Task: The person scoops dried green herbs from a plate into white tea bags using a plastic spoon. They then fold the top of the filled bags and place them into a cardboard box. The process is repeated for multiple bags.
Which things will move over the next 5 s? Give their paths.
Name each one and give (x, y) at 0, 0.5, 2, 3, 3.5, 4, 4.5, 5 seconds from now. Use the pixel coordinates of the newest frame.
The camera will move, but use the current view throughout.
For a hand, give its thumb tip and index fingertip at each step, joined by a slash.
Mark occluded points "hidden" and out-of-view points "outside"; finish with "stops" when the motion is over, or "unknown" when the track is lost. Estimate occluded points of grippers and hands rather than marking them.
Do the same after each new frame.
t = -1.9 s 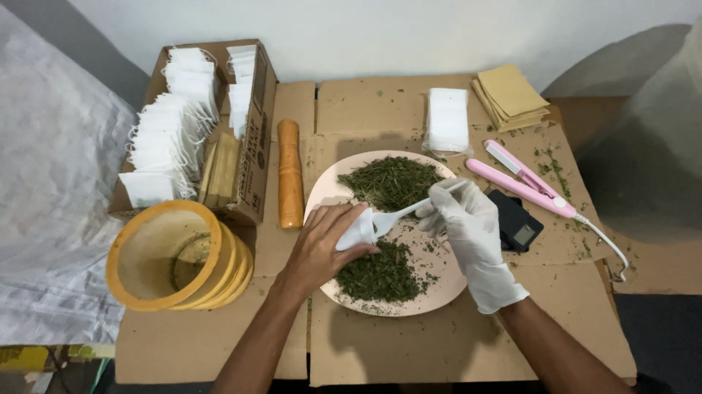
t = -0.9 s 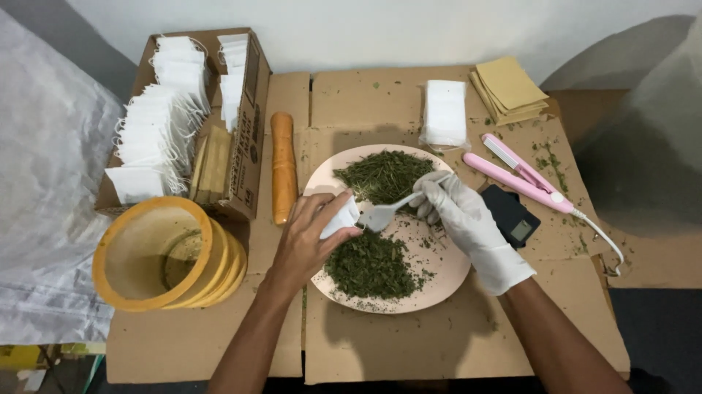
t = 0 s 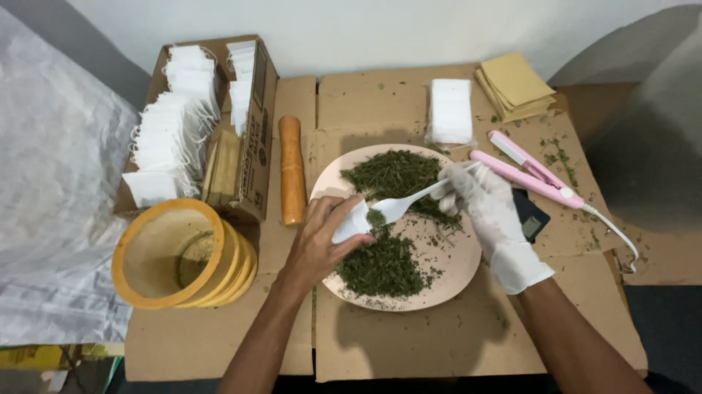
white plastic spoon: (419, 195) (390, 207) (430, 193) (438, 197) (422, 218) (429, 207) (408, 198) (397, 196)
right hand: (449, 169)/(441, 178) (395, 207)/(386, 199) (468, 166)/(454, 174) (458, 182)/(449, 184) (436, 201)/(431, 209) (454, 179)/(447, 185) (427, 178)/(418, 187) (418, 178)/(405, 178)

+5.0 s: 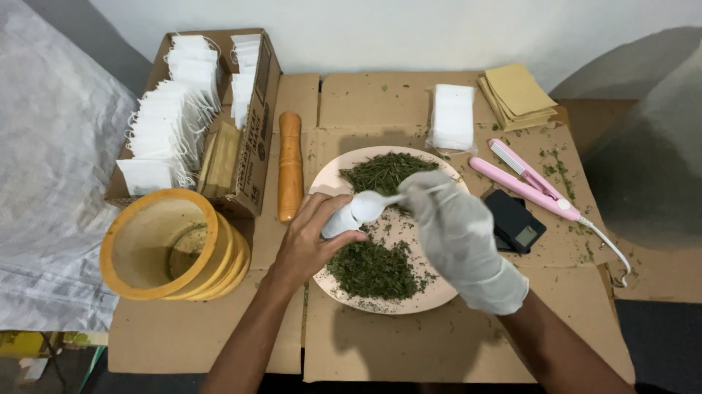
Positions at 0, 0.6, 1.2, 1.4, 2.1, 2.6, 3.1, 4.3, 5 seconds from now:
white tea bag: (341, 221) (340, 219) (339, 219) (341, 220) (344, 224) (341, 217) (346, 223) (375, 220) (385, 210)
white plastic spoon: (395, 198) (404, 217) (418, 215) (426, 206) (380, 220) (413, 244) hidden hidden hidden
left hand: (362, 235)/(351, 199) (360, 232)/(348, 199) (361, 234)/(347, 199) (362, 236)/(350, 200) (361, 238)/(354, 200) (361, 229)/(348, 194) (364, 238)/(357, 203) (359, 227)/(356, 225) (368, 217)/(362, 215)
right hand: (416, 181)/(404, 181) (423, 201)/(415, 202) (443, 189)/(431, 204) (458, 179)/(445, 188) (383, 217)/(379, 214) (448, 264)/(434, 246) (363, 238)/(366, 221) (372, 238)/(377, 224) (371, 228)/(383, 214)

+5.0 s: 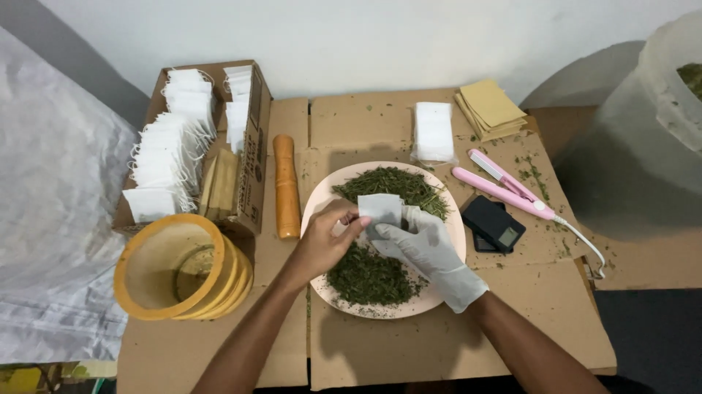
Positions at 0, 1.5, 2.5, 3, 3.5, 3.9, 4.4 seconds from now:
white tea bag: (380, 214) (361, 214) (356, 222) (371, 202) (386, 215) (389, 209) (380, 210)
right hand: (368, 232)/(378, 218) (382, 234)/(381, 227) (375, 241)/(374, 229) (378, 226)/(383, 216) (374, 237)/(379, 222) (379, 233)/(380, 223) (380, 233)/(386, 223)

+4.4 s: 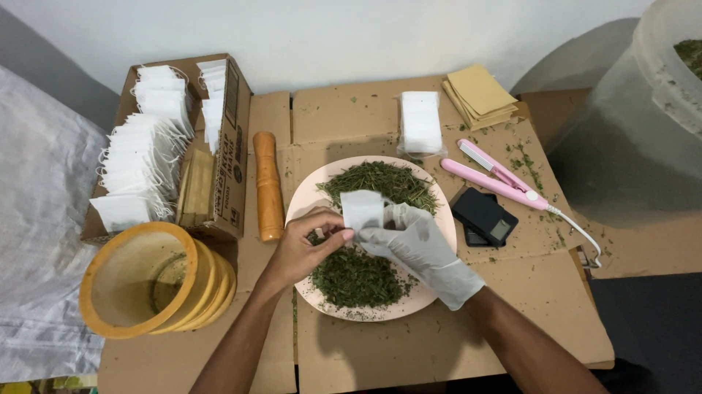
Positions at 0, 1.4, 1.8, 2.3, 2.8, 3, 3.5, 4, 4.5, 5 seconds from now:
white tea bag: (362, 213) (367, 221) (361, 217) (344, 214) stops
left hand: (346, 234)/(349, 227) (349, 234)/(349, 228) (345, 230)/(343, 229) (340, 226)/(337, 227) (340, 224)/(333, 233) (339, 224)/(330, 234) (340, 224)/(333, 233) (339, 223)/(334, 229) (338, 222)/(330, 232) (335, 224)/(328, 234)
right hand: (363, 238)/(369, 226) (356, 244)/(363, 230) (358, 240)/(363, 226) (378, 217)/(374, 205) (508, 213)/(508, 200) (505, 216)/(507, 204) (494, 223)/(503, 206) (515, 207)/(518, 194) (486, 230)/(504, 198) (500, 224)/(502, 199)

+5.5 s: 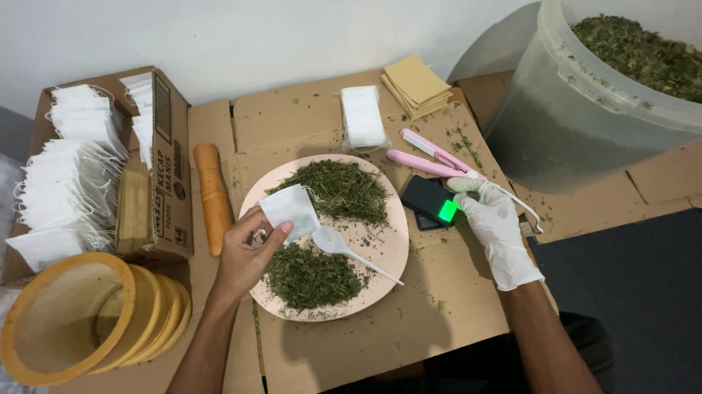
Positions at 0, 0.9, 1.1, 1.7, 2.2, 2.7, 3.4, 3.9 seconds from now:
white tea bag: (291, 213) (318, 224) (320, 226) (326, 229) (327, 229) (314, 217) (307, 217) (304, 216)
left hand: (286, 226)/(280, 238) (297, 236)/(293, 236) (299, 240)/(299, 239) (304, 243)/(304, 243) (304, 244)/(305, 239) (297, 235)/(294, 233) (296, 234)/(292, 239) (294, 232)/(297, 236)
right hand: (452, 200)/(450, 184) (315, 245)/(326, 227) (325, 248)/(319, 229) (321, 254)/(311, 243) (312, 253)/(315, 230) (321, 238)/(330, 230) (318, 241)/(323, 230) (321, 247)/(321, 233)

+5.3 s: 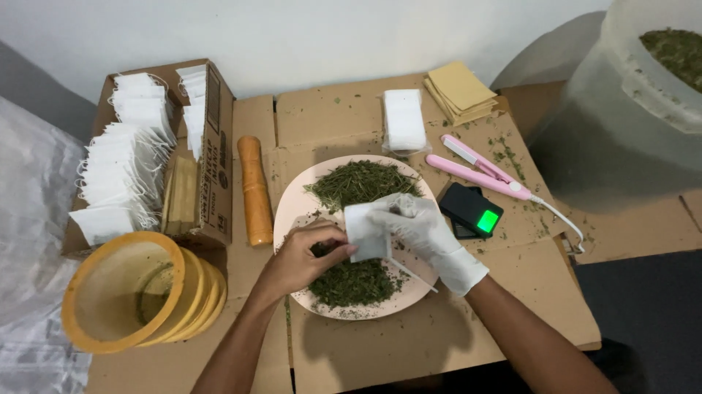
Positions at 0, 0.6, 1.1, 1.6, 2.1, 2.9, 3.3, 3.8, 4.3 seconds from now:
white tea bag: (367, 231) (472, 192) (472, 192) (472, 189) (470, 181) (270, 150) (181, 118) (177, 109) (198, 111)
left hand: (351, 250)/(350, 248) (342, 232)/(345, 230) (333, 219)/(336, 226) (330, 222)/(333, 223) (335, 214)/(336, 222) (251, 178)/(251, 174) (171, 145)/(165, 139) (163, 121)/(152, 102) (191, 148)/(166, 69)
right hand: (371, 217)/(375, 207) (502, 173)/(530, 161) (493, 179)/(508, 188) (491, 180)/(505, 186) (483, 178)/(503, 152) (268, 145)/(269, 81) (177, 113)/(172, 103) (173, 100)/(166, 93) (202, 119)/(206, 115)

